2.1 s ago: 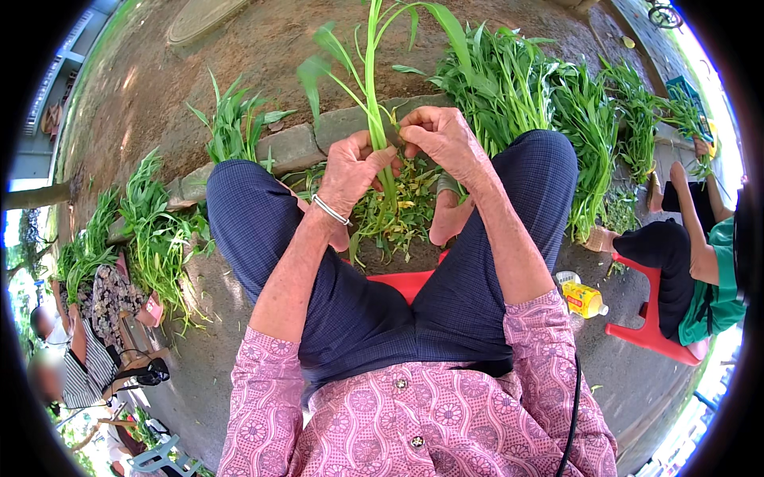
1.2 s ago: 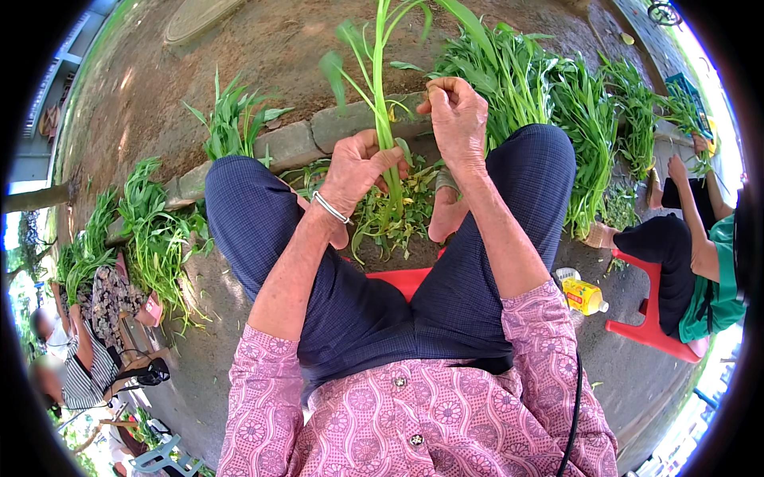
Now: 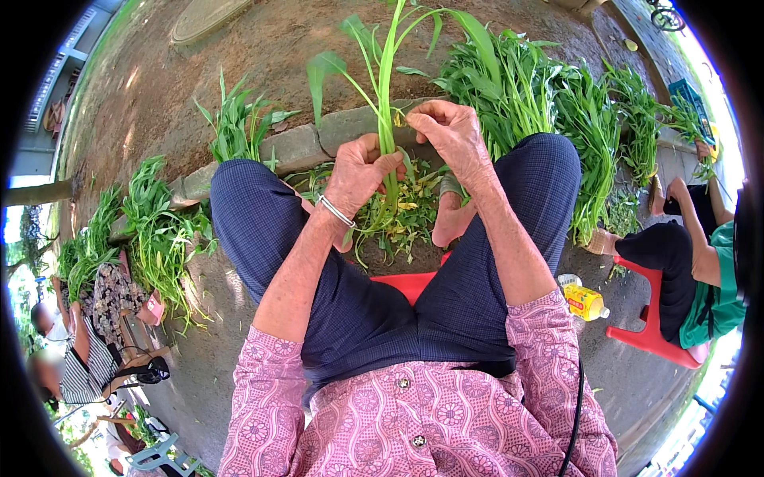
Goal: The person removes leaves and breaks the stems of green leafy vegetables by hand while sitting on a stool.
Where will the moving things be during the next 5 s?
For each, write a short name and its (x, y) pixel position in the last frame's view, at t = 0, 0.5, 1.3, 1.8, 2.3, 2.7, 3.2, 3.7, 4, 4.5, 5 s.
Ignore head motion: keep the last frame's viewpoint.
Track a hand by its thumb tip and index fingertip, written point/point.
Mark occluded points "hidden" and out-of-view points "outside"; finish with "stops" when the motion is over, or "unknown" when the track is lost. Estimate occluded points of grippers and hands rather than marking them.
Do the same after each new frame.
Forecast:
water spinach stalk with leaves: (384, 117) (394, 117) (395, 119) (396, 120) (397, 119) (396, 117) (392, 126) (393, 125) (381, 120) (398, 120) (406, 127)
left hand: (401, 154)/(399, 153) (409, 158)/(405, 159) (411, 160)/(409, 162) (412, 162)/(409, 165) (412, 162)/(409, 166) (412, 161)/(409, 165) (403, 152)/(401, 158) (401, 152)/(400, 162) (393, 146)/(394, 154) (406, 154)/(403, 166) (410, 162)/(403, 172)
right hand: (414, 117)/(413, 123) (422, 117)/(419, 119) (425, 105)/(423, 106) (415, 119)/(413, 114) (414, 125)/(412, 123) (412, 129)/(408, 128) (410, 126)/(411, 124) (421, 107)/(419, 110) (408, 117)/(406, 124) (412, 115)/(408, 123) (419, 129)/(416, 131)

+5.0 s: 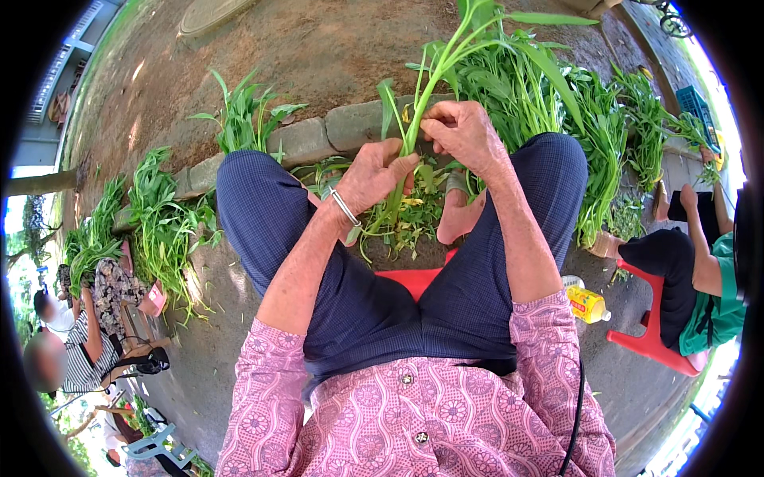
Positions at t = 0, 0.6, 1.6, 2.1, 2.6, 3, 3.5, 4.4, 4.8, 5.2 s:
water spinach stalk with leaves: (414, 123) (381, 112) (323, 120) (323, 116) (340, 113) (321, 111) (349, 106) (345, 106) (317, 104) (307, 114)
left hand: (418, 158)/(411, 168) (389, 126)/(399, 136) (311, 102)/(329, 104) (310, 97)/(328, 97) (344, 111)/(348, 112) (324, 108)/(330, 106) (357, 116)/(365, 111) (357, 115)/(362, 110) (329, 107)/(332, 103) (304, 104)/(305, 105)
right hand: (428, 125)/(425, 127) (435, 102)/(429, 115) (391, 187)/(391, 186) (378, 186)/(377, 186) (384, 168)/(391, 159) (414, 133)/(409, 128) (390, 147)/(386, 145) (394, 156)/(394, 156) (412, 152)/(412, 148) (418, 156)/(413, 146)

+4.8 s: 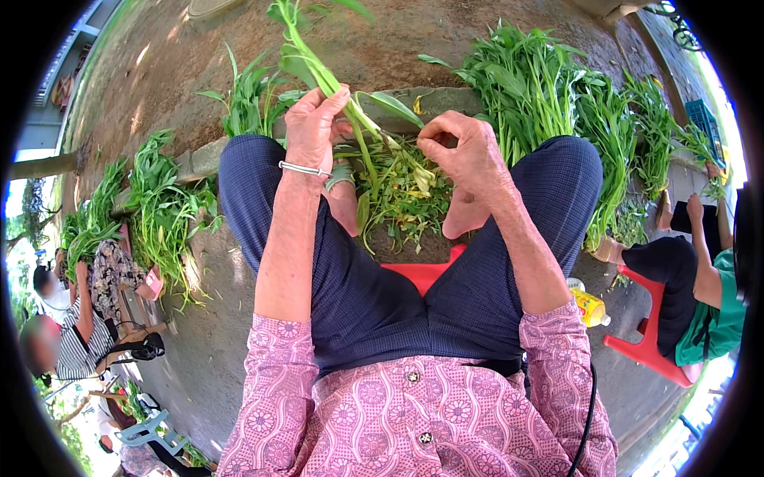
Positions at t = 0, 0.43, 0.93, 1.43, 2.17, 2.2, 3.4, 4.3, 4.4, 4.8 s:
water spinach stalk with leaves: (331, 88) (321, 98) (317, 99) (309, 97) (309, 97) (309, 97) (268, 102) (269, 124) (269, 120) (270, 108)
small green leafy sprig: hidden hidden hidden hidden hidden hidden hidden (353, 153) (355, 154) (386, 117)
left hand: (344, 91)/(347, 88) (317, 88)/(318, 89) (310, 88)/(308, 92) (301, 87)/(298, 90) (293, 85)/(291, 87) (292, 84)/(291, 87) (260, 92)/(263, 89) (244, 102)/(246, 98) (250, 105)/(251, 99) (281, 106)/(284, 97)
right hand: (428, 143)/(427, 139) (433, 147)/(429, 137) (424, 142)/(433, 138) (442, 138)/(439, 135) (461, 117)/(455, 116) (463, 113)/(457, 112) (411, 237)/(412, 231) (364, 166)/(365, 159) (371, 162)/(369, 159) (396, 106)/(391, 106)

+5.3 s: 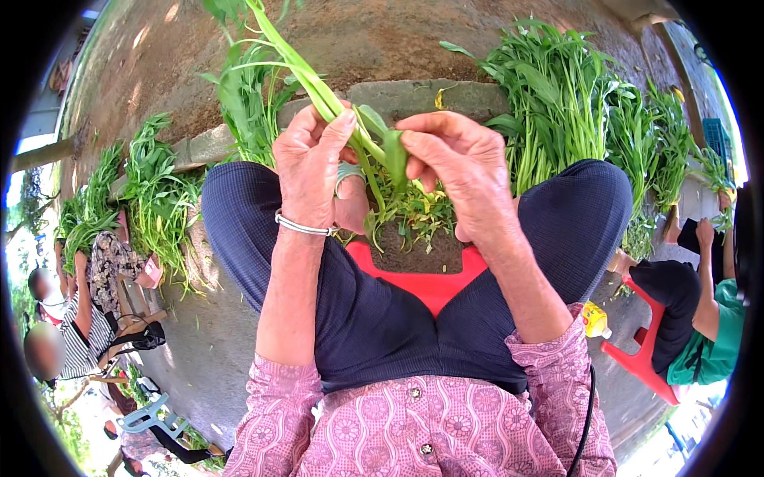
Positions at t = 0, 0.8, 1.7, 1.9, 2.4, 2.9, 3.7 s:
water spinach stalk with leaves: (332, 110) (345, 109) (341, 117) (336, 117) (337, 122) (333, 126) (331, 126)
left hand: (349, 116)/(350, 106) (364, 113)/(364, 113) (361, 116)/(363, 122) (356, 115)/(359, 124) (343, 114)/(349, 120) (328, 112)/(331, 115) (308, 110)/(312, 112)
right hand: (409, 135)/(402, 134) (407, 159)/(407, 151) (405, 167)/(414, 160) (407, 174)/(417, 167) (417, 182)/(424, 176) (421, 181)/(423, 171) (422, 184)/(427, 176)

